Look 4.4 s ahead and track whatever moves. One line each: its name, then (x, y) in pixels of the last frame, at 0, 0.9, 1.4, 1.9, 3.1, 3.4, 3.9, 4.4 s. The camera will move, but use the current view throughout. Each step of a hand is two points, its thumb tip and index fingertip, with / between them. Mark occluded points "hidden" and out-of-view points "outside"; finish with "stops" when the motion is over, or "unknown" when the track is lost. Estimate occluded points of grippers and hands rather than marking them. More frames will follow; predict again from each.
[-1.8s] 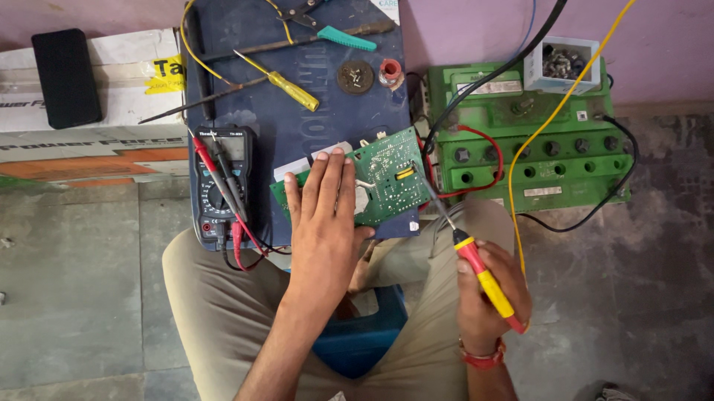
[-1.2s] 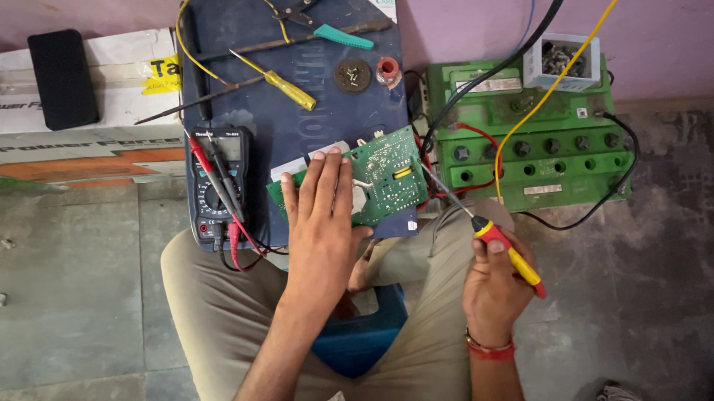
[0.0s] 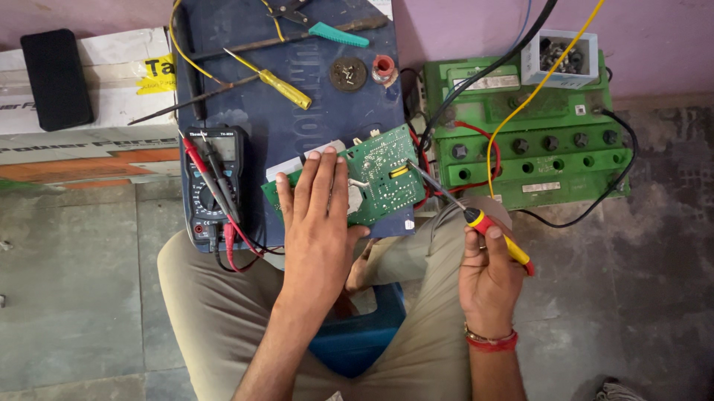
red and yellow soldering iron: (480, 222) (482, 225) (468, 274) (451, 289) (449, 286) (449, 285) (448, 285) (485, 269)
right hand: (496, 231)/(489, 220) (499, 233)/(492, 224) (471, 284)/(481, 273) (443, 293)/(461, 285) (441, 291)/(458, 281) (442, 291)/(459, 281) (441, 290)/(460, 281) (494, 283)/(503, 266)

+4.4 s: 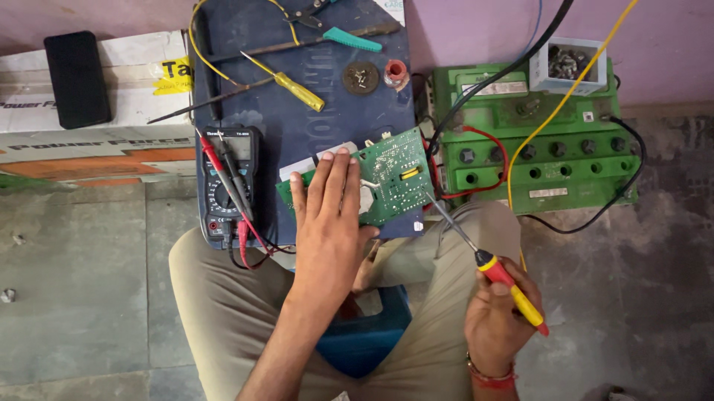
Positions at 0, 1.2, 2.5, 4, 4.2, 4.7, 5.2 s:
red and yellow soldering iron: (492, 270) (455, 268) (446, 266) (458, 287) stops
right hand: (502, 284)/(510, 267) (444, 271)/(461, 269) (435, 271)/(449, 270) (455, 296)/(474, 288) stops

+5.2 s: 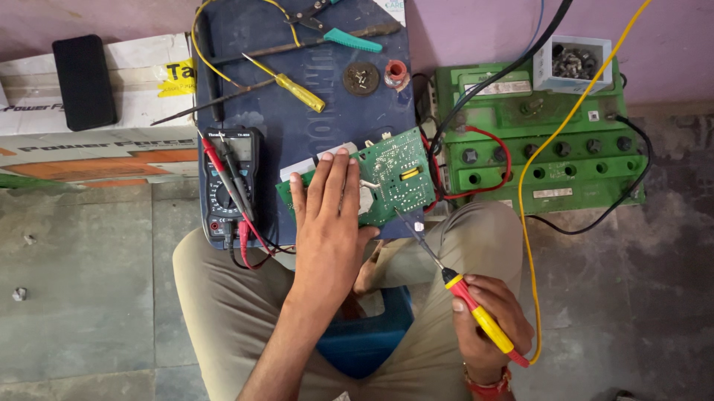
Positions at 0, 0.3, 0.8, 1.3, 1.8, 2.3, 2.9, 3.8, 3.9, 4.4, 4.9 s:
red and yellow soldering iron: (459, 287) (459, 287) (459, 287) (460, 288) (461, 290) (459, 288) (460, 289) (444, 302) (441, 305) stops
right hand: (457, 297)/(474, 289) (456, 297)/(473, 289) (457, 296)/(475, 291) (457, 297)/(476, 290) (458, 298)/(475, 291) (456, 298)/(474, 291) (455, 299)/(472, 292) (439, 305)/(453, 302) (436, 305)/(449, 305) (430, 307)/(441, 304) (430, 308)/(441, 304)

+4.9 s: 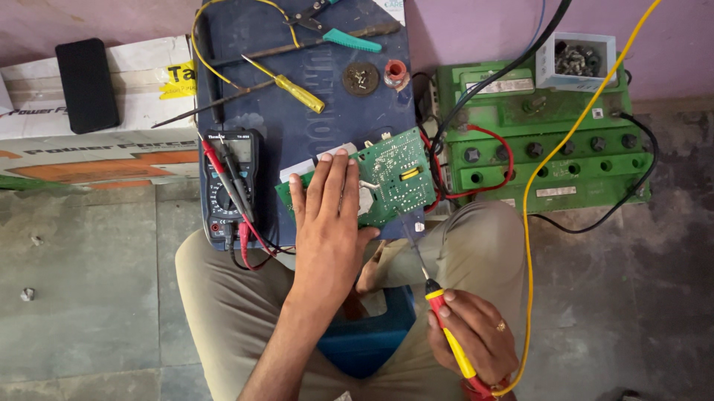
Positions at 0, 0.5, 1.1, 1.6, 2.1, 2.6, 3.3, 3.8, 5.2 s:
green circuit board: (370, 180) (369, 180) (377, 181) (378, 183) (352, 194) (355, 214) (353, 219) stops
red and yellow soldering iron: (440, 306) (437, 305) (457, 305) (484, 303) (491, 311) (464, 336) (432, 325) (428, 323) (444, 308)
left hand: (374, 235)/(352, 163) (374, 235)/(352, 162) (367, 233)/(355, 155) (368, 232)/(365, 164) (351, 224)/(356, 175) (374, 265)/(330, 192) (361, 268)/(330, 201) stops
right hand: (433, 309)/(444, 304) (432, 307)/(443, 305) (450, 307)/(465, 308) (475, 307)/(494, 307) (481, 312)/(504, 313) (452, 337)/(474, 342) (426, 331)/(438, 333) (424, 330)/(431, 329) (435, 320)/(457, 308)

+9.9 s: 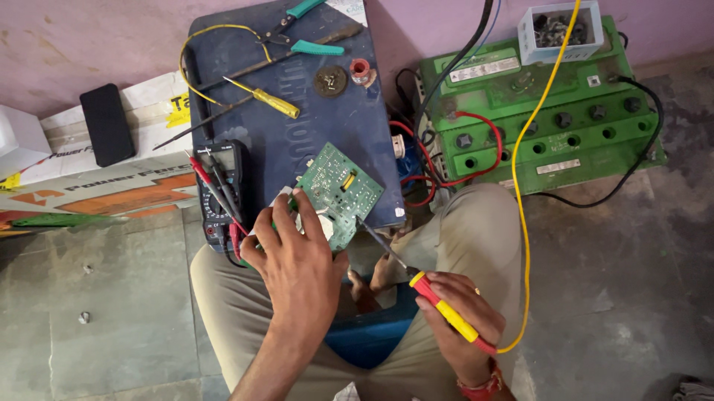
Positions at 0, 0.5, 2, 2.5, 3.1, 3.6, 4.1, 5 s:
green circuit board: (325, 209) (323, 209) (321, 211) (323, 212) (291, 195) (317, 199) (323, 206) (323, 205)
red and yellow soldering iron: (423, 286) (421, 288) (420, 289) (421, 288) (472, 276) (463, 286) (449, 251) (446, 246)
left hand: (338, 255)/(297, 194) (337, 254)/(296, 193) (334, 254)/(295, 194) (335, 256)/(296, 196) (302, 218)/(293, 177) (329, 249)/(298, 183) (337, 251)/(297, 189) (336, 253)/(295, 186)
right hand: (417, 301)/(433, 287) (415, 302)/(431, 287) (414, 302)/(429, 288) (413, 303)/(429, 288) (466, 288)/(484, 277) (459, 295)/(474, 282) (465, 258)/(467, 246) (464, 247)/(457, 240)

